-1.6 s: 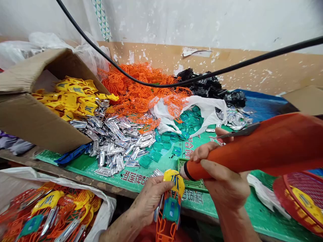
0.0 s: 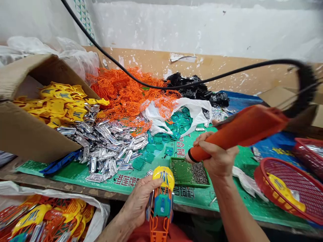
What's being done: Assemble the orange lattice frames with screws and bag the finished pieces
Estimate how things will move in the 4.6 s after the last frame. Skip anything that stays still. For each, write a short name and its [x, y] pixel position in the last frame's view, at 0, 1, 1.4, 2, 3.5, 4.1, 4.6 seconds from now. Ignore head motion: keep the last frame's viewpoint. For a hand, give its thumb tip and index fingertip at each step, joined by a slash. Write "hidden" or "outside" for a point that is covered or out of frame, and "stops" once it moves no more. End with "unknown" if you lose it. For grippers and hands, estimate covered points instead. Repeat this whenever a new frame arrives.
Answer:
orange electric screwdriver: [237, 132] [215, 136] [219, 136] [215, 135] [236, 147] [233, 144] [217, 133]
right hand: [201, 142]/[208, 138] [188, 144]/[193, 142] [192, 143]/[195, 143] [190, 142]/[192, 143] [197, 163]/[207, 146] [193, 160]/[201, 141] [190, 141]/[194, 141]

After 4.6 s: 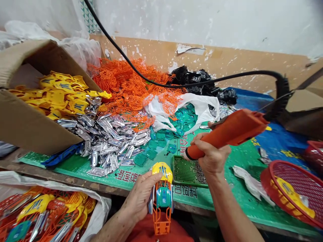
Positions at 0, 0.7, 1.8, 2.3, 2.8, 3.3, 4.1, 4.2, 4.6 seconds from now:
orange electric screwdriver: [228, 132] [223, 134] [252, 141] [245, 143] [242, 146] [245, 158] [241, 131] [230, 133] [224, 133]
right hand: [197, 139]/[200, 140] [193, 140]/[196, 140] [210, 155]/[220, 133] [201, 157]/[210, 138] [196, 160]/[208, 140] [188, 167]/[199, 147] [202, 140]/[208, 138] [198, 139]/[203, 140] [194, 140]/[198, 141]

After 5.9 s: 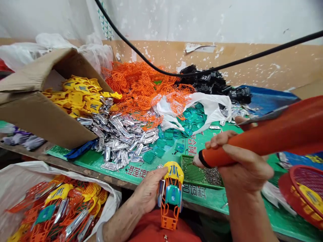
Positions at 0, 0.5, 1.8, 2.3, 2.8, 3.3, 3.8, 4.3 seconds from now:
orange electric screwdriver: [270, 136] [256, 145] [252, 155] [267, 172] [275, 129] outside stops
assembled toy car body with yellow hood: [173, 195] [172, 197] [172, 198] [169, 199] [164, 199] [155, 196] [145, 190] [144, 193]
left hand: [169, 166]/[176, 173] [173, 171]/[175, 175] [174, 171]/[173, 178] [173, 173]/[174, 180] [166, 177]/[167, 179] [162, 180]/[164, 187] [124, 189]/[148, 189] [108, 207]/[134, 202]
right hand: [223, 145]/[233, 137] [200, 159]/[214, 136] [187, 165]/[192, 152] [185, 171]/[193, 157] [217, 137]/[229, 134] [181, 182]/[185, 153] [158, 182]/[157, 182] [144, 189]/[148, 182]

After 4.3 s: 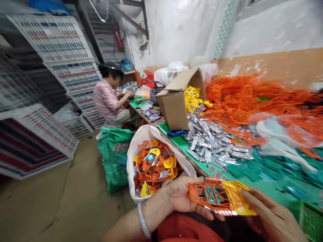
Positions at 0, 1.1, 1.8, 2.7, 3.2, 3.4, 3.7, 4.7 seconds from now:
assembled toy car body with yellow hood: [218, 197] [161, 153] stops
orange lattice frame: hidden hidden [255, 128] [252, 181] [266, 188] [259, 182] [258, 178] [266, 185]
teal plastic roof piece: hidden hidden [294, 177] [283, 192] [282, 183] [284, 187] [273, 179] [279, 193]
left hand: [203, 177]/[224, 192] [229, 168]/[232, 174] [263, 131]/[257, 128] [263, 176]/[258, 176] [279, 185]/[266, 178] [268, 176]/[261, 174] [270, 172]/[264, 173] [271, 179]/[268, 175]
right hand: [238, 190]/[234, 189] [230, 184]/[223, 187] [288, 173]/[288, 174] [287, 193]/[272, 188] [278, 185]/[268, 170] [290, 194]/[272, 184] [277, 188]/[260, 169] [274, 197]/[290, 177]

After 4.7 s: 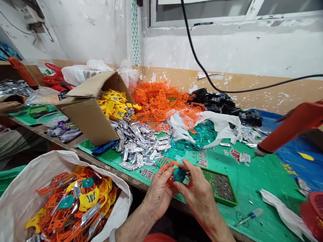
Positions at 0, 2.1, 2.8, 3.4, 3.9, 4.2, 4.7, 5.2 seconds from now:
orange electric screwdriver: [289, 129] [318, 134] [243, 129] [236, 141] [235, 141] [234, 141] [254, 137] [240, 147]
orange lattice frame: [173, 172] [184, 192] [182, 190] [187, 192] stops
teal plastic roof piece: [179, 175] [184, 188] [183, 186] [188, 189] stops
left hand: [174, 167]/[174, 163] [190, 189]/[186, 181] [188, 188]/[184, 178] [193, 189]/[189, 179] [193, 189]/[189, 181] stops
right hand: [179, 178]/[181, 160] [308, 141]/outside [216, 134]/[224, 125] [211, 144]/[220, 136] [211, 144]/[220, 136] [210, 145]/[218, 137] [221, 144]/[232, 132] [219, 161]/[231, 139]

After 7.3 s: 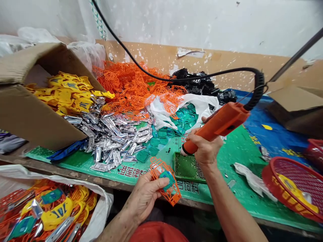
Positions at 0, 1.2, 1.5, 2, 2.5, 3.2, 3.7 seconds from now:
orange electric screwdriver: [217, 126] [253, 132] [249, 145] [239, 145] [237, 146] [250, 138] [221, 128]
orange lattice frame: [166, 182] [164, 179] [163, 178] [162, 177] [161, 177] [161, 173] [161, 173]
teal plastic roof piece: [167, 179] [164, 175] [163, 174] [162, 174] [162, 174] [161, 170] [161, 170]
left hand: [171, 178]/[170, 172] [167, 173]/[164, 165] [166, 172]/[164, 165] [166, 171]/[163, 165] [166, 170]/[163, 164] [165, 168]/[162, 162] [164, 166]/[161, 162]
right hand: [190, 133]/[194, 136] [213, 144]/[220, 137] [206, 155]/[221, 137] [197, 157]/[214, 127] [191, 157]/[206, 131] [202, 148]/[215, 127] [192, 134]/[195, 136]

